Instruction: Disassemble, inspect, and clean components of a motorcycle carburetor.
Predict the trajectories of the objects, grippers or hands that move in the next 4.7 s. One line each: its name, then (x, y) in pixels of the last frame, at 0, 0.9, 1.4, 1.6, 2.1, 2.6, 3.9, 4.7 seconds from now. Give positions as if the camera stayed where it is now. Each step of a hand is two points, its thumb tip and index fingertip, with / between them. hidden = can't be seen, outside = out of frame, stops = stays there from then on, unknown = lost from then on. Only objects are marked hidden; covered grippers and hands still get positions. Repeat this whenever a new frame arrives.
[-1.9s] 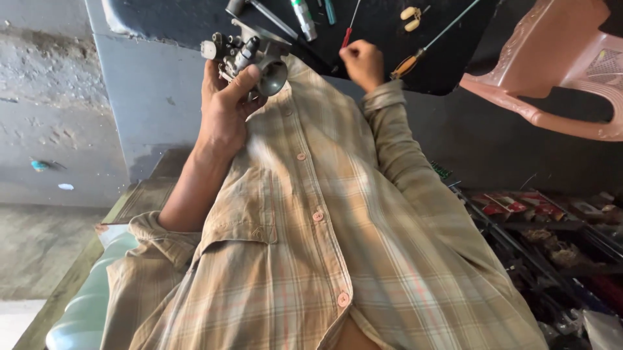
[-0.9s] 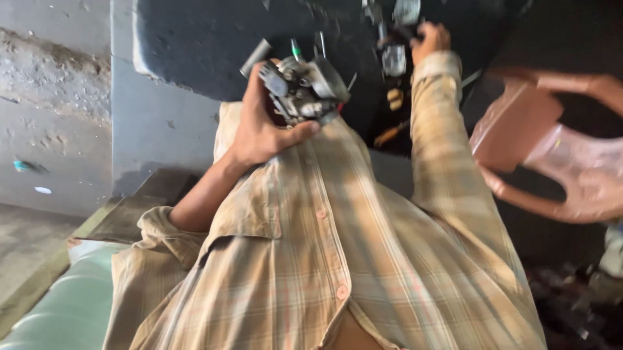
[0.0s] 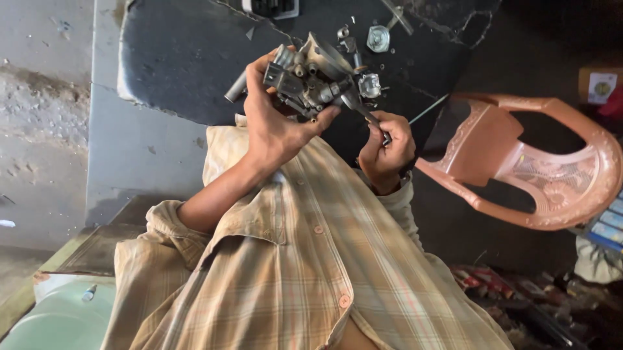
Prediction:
metal carburetor body: (308, 78) (302, 81) (318, 97) (314, 95) (310, 93) (313, 98) (311, 94) (310, 101)
steel open-end wrench: (366, 113) (361, 128) (358, 124) (364, 130) (368, 140) (351, 135) (351, 133) (345, 138)
left hand: (336, 110)/(286, 53) (330, 110)/(278, 58) (330, 129)/(299, 71) (329, 120)/(291, 72) (327, 116)/(299, 85) (329, 120)/(306, 95) (325, 124)/(283, 70) (326, 123)/(305, 91)
right hand: (374, 120)/(382, 124) (364, 137)/(379, 134) (358, 99)/(359, 98) (382, 117)/(383, 115) (381, 158)/(390, 166) (347, 156)/(365, 155) (363, 137)/(363, 138) (351, 172)/(363, 166)

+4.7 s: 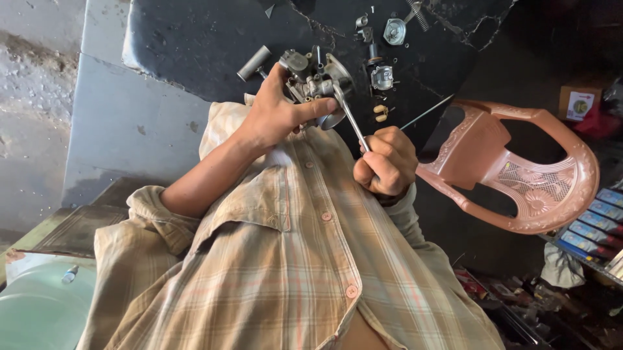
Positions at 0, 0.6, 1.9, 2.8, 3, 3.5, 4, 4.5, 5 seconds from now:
metal carburetor body: (317, 83) (318, 86) (318, 87) (311, 84) (326, 99) (342, 121) (349, 145) (330, 99) (326, 101)
steel open-end wrench: (353, 122) (354, 126) (354, 106) (405, 111) hidden hidden hidden (368, 98) (363, 102)
left hand: (333, 107)/(312, 73) (339, 115)/(305, 76) (336, 123)/(292, 82) (327, 121)/(293, 58) (336, 148)/(307, 41) (319, 179)/(345, 62) (310, 184)/(365, 63) (313, 137)/(345, 50) (308, 118)/(347, 66)
right hand: (356, 158)/(370, 152) (362, 157)/(371, 148) (372, 126)/(364, 145) (398, 166)/(387, 164) (371, 79)/(365, 90) (349, 88)/(353, 88) (325, 97)/(334, 88) (354, 97)/(357, 94) (366, 58)/(390, 41)

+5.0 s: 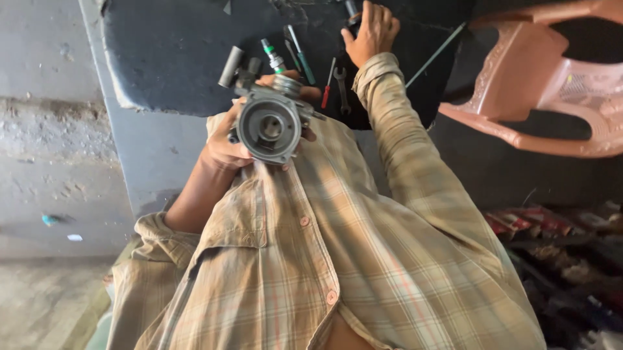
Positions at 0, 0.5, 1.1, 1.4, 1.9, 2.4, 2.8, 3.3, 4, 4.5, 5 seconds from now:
metal carburetor body: (271, 119) (283, 125) (281, 119) (277, 120) (284, 108) (281, 107) (281, 107) (277, 94) (280, 97) (283, 101) (286, 114)
black diaphragm slide with needle: (353, 13) (379, 22) (355, 152) (303, 154) (275, 158) (275, 155) (274, 154) (317, 99) (294, 103) (288, 110) (291, 131)
left hand: (249, 146)/(288, 70) (261, 159)/(281, 76) (271, 163)/(287, 76) (270, 166)/(281, 79) (283, 159)/(287, 77) (279, 156)/(283, 78) (275, 155)/(286, 76) (300, 149)/(264, 61) (271, 145)/(273, 63) (262, 137)/(283, 77) (263, 161)/(283, 78)
right hand: (344, 28)/(365, 0) (365, 24)/(388, 6) (369, 173)/(484, 97) (312, 170)/(388, 105) (282, 179)/(321, 122) (282, 178)/(310, 120) (282, 170)/(303, 114) (328, 147)/(348, 81) (342, 148)/(353, 103) (308, 155)/(305, 127) (310, 154)/(310, 143)

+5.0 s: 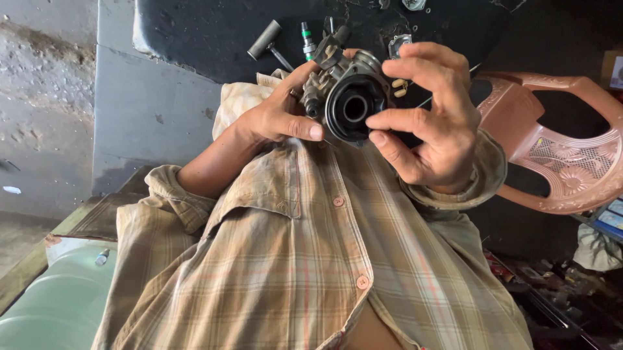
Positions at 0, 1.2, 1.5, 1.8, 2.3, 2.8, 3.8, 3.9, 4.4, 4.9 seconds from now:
metal carburetor body: (346, 93) (337, 95) (329, 107) (328, 110) (328, 112) (326, 116) (315, 122) (319, 123) (310, 123) (329, 82)
black diaphragm slide with needle: (354, 108) (358, 95) (348, 105) (345, 106) (342, 109) (336, 115) (334, 124) (339, 125) (305, 131) (324, 82)
left hand: (317, 133)/(346, 59) (315, 99)/(352, 86) (302, 66)/(341, 119) (306, 59)/(341, 125) (308, 61)/(340, 115) (312, 59)/(328, 126) (320, 66)/(319, 124) (321, 68)/(323, 121) (296, 74)/(329, 104) (291, 36)/(354, 73)
right hand: (370, 134)/(374, 122) (365, 115)/(373, 112) (361, 117)/(369, 115) (355, 119)/(364, 117) (350, 130)/(357, 123) (356, 130)/(359, 122) (327, 209)/(327, 126) (330, 208)/(331, 132) (376, 108)/(417, 69) (371, 108)/(386, 94)

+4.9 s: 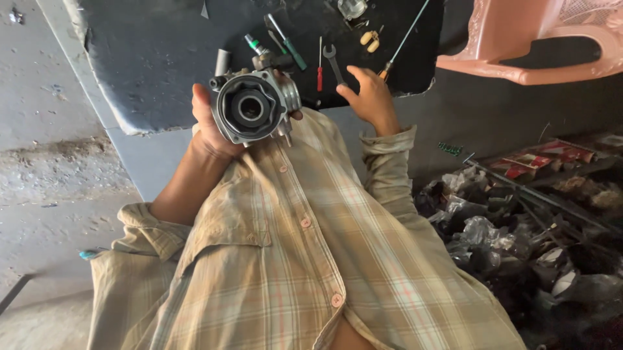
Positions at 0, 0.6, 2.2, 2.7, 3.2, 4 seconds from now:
metal carburetor body: (255, 105) (251, 103) (247, 91) (246, 90) (259, 94) (242, 98)
black diaphragm slide with needle: (250, 108) (247, 107) (245, 96) (245, 95) (257, 98) (249, 99)
left hand: (189, 86)/(281, 80) (191, 83)/(272, 70) (187, 69)/(272, 57) (188, 68)/(269, 56) (200, 77)/(260, 65) (191, 96)/(252, 60)
right hand: (340, 88)/(351, 66) outside outside outside outside (268, 106)/(267, 67)

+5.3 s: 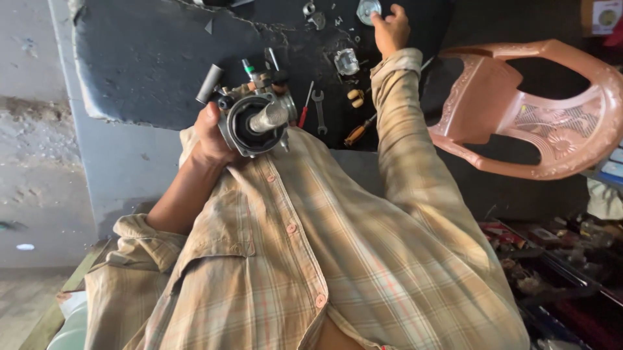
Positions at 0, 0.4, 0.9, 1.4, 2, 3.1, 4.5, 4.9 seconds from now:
metal carburetor body: (255, 119) (251, 115) (255, 114) (252, 116) (243, 127) (253, 121) (257, 122) (259, 120)
black diaphragm slide with needle: (256, 124) (251, 122) (257, 119) (254, 121) (247, 131) (264, 124) (270, 122) (272, 119)
long coil spring: (271, 117) (275, 114) (275, 108) (269, 108) (263, 122) (298, 114) (279, 128) (269, 129)
round metal carburetor cap: (369, 11) (368, 22) (383, 28) (367, 50) (370, 63) (334, 109) (296, 137) (283, 136)
left hand: (208, 108)/(272, 89) (200, 107)/(263, 76) (205, 106)/(266, 80) (205, 109)/(259, 93) (195, 119)/(265, 91) (212, 112)/(266, 95) (220, 109)/(267, 102) (224, 107)/(268, 106)
right hand: (373, 13)/(391, 5) (374, 24)/(372, 21) (423, 26)/outside (413, 59)/outside (412, 68)/(371, 13) (350, 150)/(321, 68) (318, 176)/(276, 114) (294, 173)/(263, 109)

